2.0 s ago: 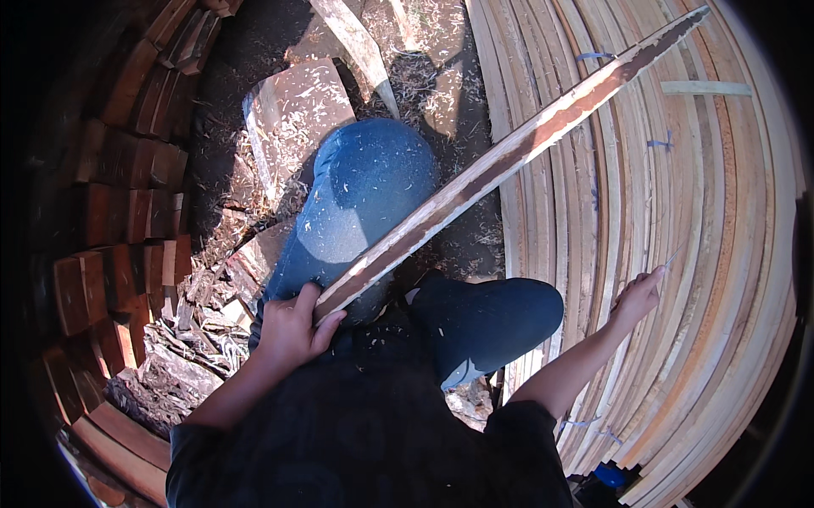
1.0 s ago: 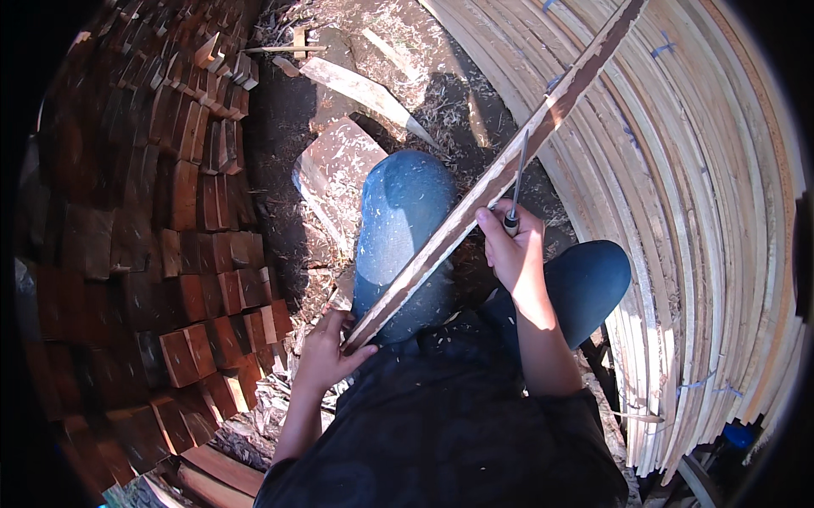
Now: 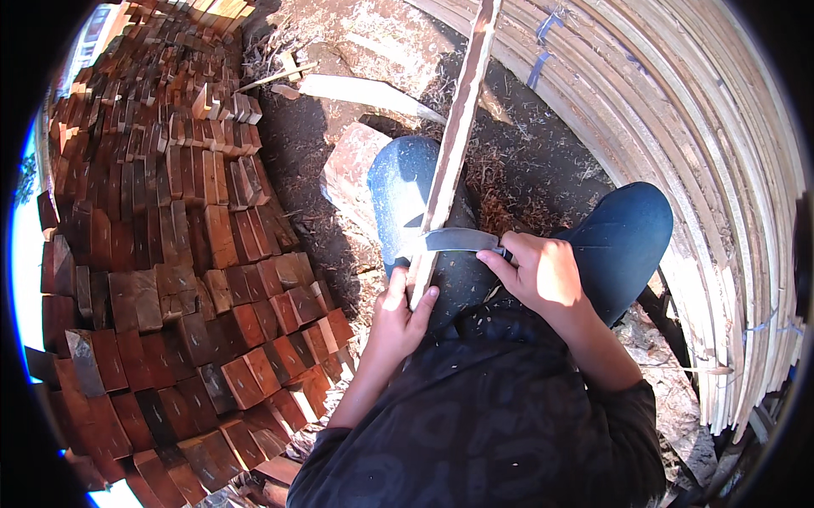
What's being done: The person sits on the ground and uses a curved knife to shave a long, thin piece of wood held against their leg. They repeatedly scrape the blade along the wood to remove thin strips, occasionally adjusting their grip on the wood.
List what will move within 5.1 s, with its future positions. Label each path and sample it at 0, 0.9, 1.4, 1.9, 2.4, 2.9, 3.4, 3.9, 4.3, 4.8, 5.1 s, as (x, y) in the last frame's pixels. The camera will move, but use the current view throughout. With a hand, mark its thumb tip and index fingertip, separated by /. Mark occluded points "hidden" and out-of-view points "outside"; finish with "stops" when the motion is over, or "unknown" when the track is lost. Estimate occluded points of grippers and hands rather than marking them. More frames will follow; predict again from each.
long thin wooden strip: (463, 112) (445, 105) (433, 118) (456, 119) (441, 116) (463, 116) (439, 120) (447, 121) (446, 120) (437, 122) (451, 120)
curved knife: (476, 241) (554, 159) (474, 194) (502, 188) (472, 184) (499, 189) (506, 80) (467, 197) (502, 87) (456, 162) (490, 104)
right hand: (483, 256)/(515, 261) (561, 173)/(590, 186) (481, 193)/(520, 192) (515, 195)/(542, 205) (482, 181)/(526, 181) (511, 196)/(542, 204) (523, 111)/(558, 138) (469, 213)/(511, 211) (503, 110)/(545, 124) (462, 181)/(509, 177) (492, 120)/(527, 123)

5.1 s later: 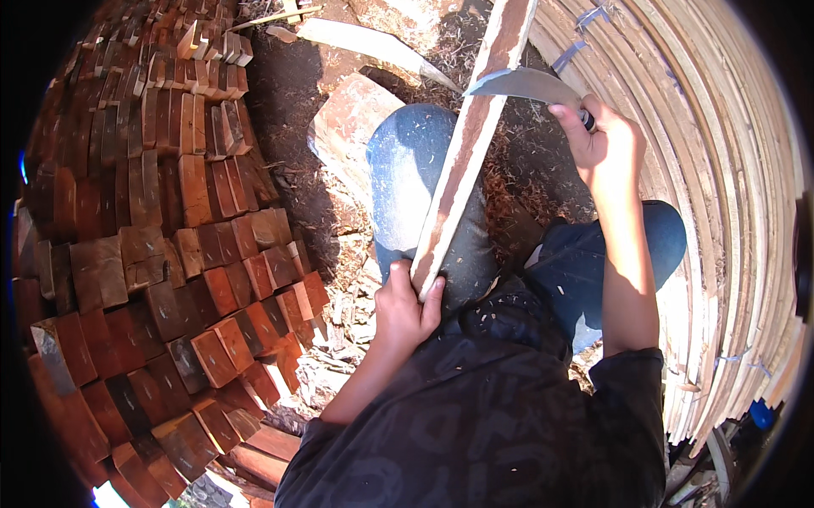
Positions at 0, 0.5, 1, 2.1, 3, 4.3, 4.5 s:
long thin wooden strip: (488, 91) (493, 87) (508, 74) (519, 73) (531, 84) (547, 113) (553, 108)
curved knife: (547, 89) (602, 22) (542, 209) (535, 137) (568, 91) (595, 197) (581, 193)
left hand: (436, 279)/(414, 265) (439, 280)/(416, 269) (435, 285)/(416, 274) (443, 282)/(420, 278) (453, 283)/(426, 272) (454, 302)/(436, 284) (453, 298)/(439, 289)
right hand: (548, 108)/(580, 119) (606, 63)/(623, 108) (541, 222)/(556, 233) (536, 153)/(583, 163) (561, 115)/(602, 125) (588, 216)/(582, 249) (568, 230)/(562, 261)

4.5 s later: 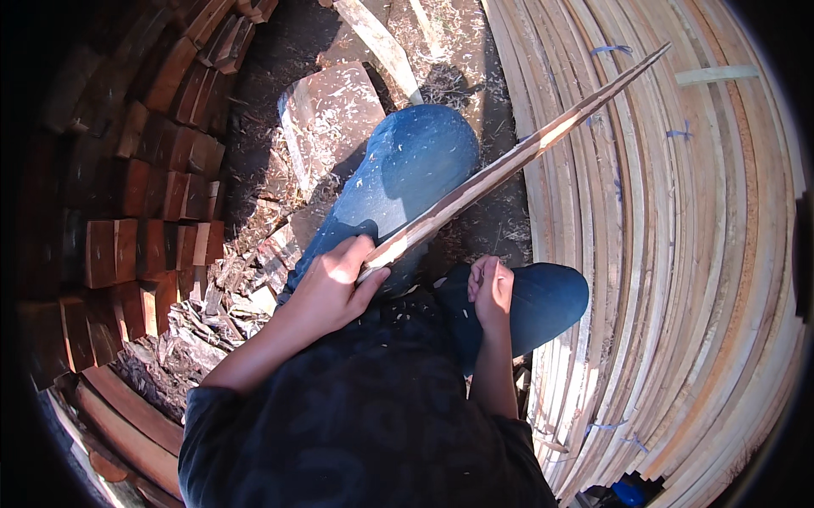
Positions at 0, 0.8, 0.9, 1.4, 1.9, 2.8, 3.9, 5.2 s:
long thin wooden strip: (532, 147) (514, 107) (511, 107) (508, 106) (498, 117) (508, 121) (510, 120) (514, 112)
curved knife: (515, 227) (470, 191) (473, 187) (617, 179) (471, 190) (567, 192) (473, 170) (545, 119)
left hand: (380, 270)/(370, 257) (404, 226)/(397, 198) (404, 225)/(397, 198) (396, 229)/(387, 201) stops
right hand: (493, 253)/(477, 280) (472, 205)/(498, 224) (474, 200)/(504, 219) (604, 186)/(594, 222) (476, 207)/(502, 226) (563, 205)/(554, 230) (481, 186)/(504, 193) (545, 140)/(550, 165)

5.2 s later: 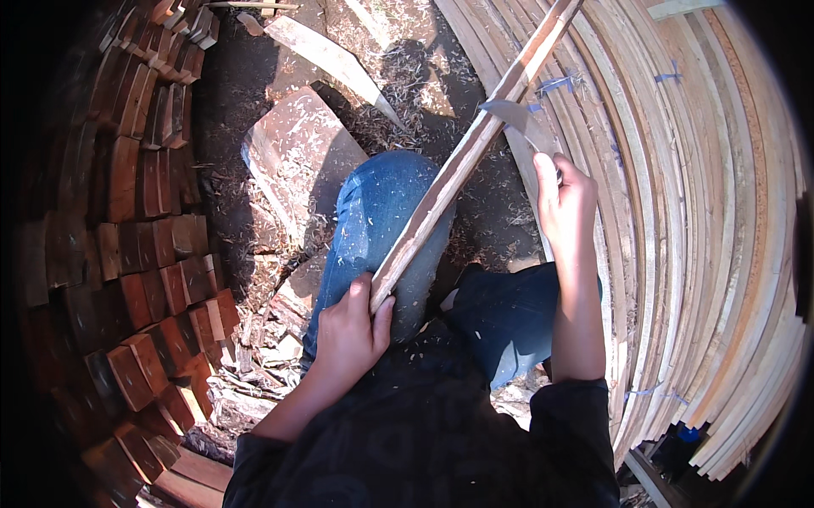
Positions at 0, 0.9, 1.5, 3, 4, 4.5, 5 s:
long thin wooden strip: (486, 127) (504, 92) (502, 74) (510, 79) (520, 88) (510, 96) (503, 77)
curved knife: (524, 124) (496, 239) (440, 230) (460, 215) (455, 198) (477, 187) (458, 185)
left hand: (388, 299)/(369, 275) (393, 305)/(374, 293) (386, 291)/(365, 274) (391, 281)/(370, 267) (382, 284)/(362, 270) (385, 284)/(364, 272) (379, 279)/(355, 259)
right hand: (529, 155)/(540, 176) (495, 256)/(483, 278) (460, 252)/(477, 258) (487, 246)/(492, 225) (470, 229)/(483, 216) (487, 215)/(509, 216) (461, 228)/(483, 224)

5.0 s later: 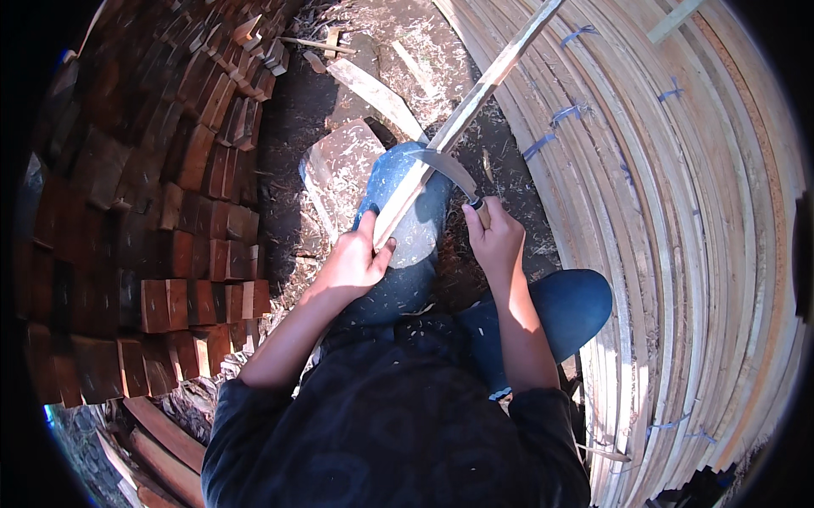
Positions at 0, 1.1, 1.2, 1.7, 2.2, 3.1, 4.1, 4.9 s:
long thin wooden strip: (483, 89) (470, 120) (464, 125) (467, 131) (468, 125) (478, 130) (479, 129) (490, 119)
curved knife: (458, 175) (507, 167) (517, 166) (451, 199) (459, 201) (456, 219) (490, 195) (471, 202)
left hand: (390, 244)/(374, 228) (379, 249)/(361, 240) (382, 252)/(362, 238) (381, 269)/(367, 242) (384, 270)/(374, 244) (387, 265)/(379, 240) (387, 264)/(381, 240) (387, 257)/(377, 241)
right hand: (461, 211)/(481, 209) (506, 203)/(522, 202) (511, 208)/(529, 206) (469, 240)/(483, 217) (483, 232)/(497, 213) (481, 244)/(495, 223) (505, 229)/(527, 212) (484, 239)/(494, 221)

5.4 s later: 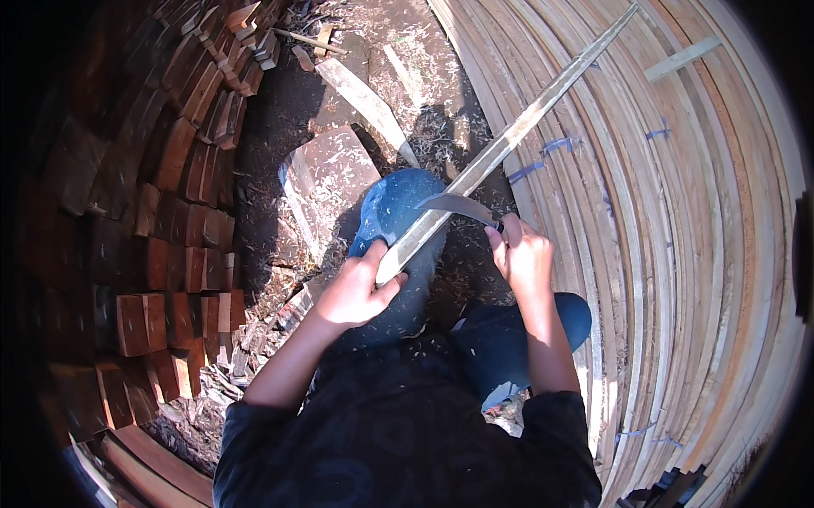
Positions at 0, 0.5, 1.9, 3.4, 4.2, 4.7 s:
long thin wooden strip: (515, 133) (510, 131) (508, 128) (525, 128) (537, 130) (547, 130)
curved knife: (473, 211) (497, 173) (488, 189) (515, 173) (509, 166) (599, 169)
right hand: (486, 228)/(507, 231) (495, 211)/(517, 220) (496, 209)/(522, 220) (518, 194)/(534, 207) (508, 197)/(525, 199) (581, 188)/(583, 194)

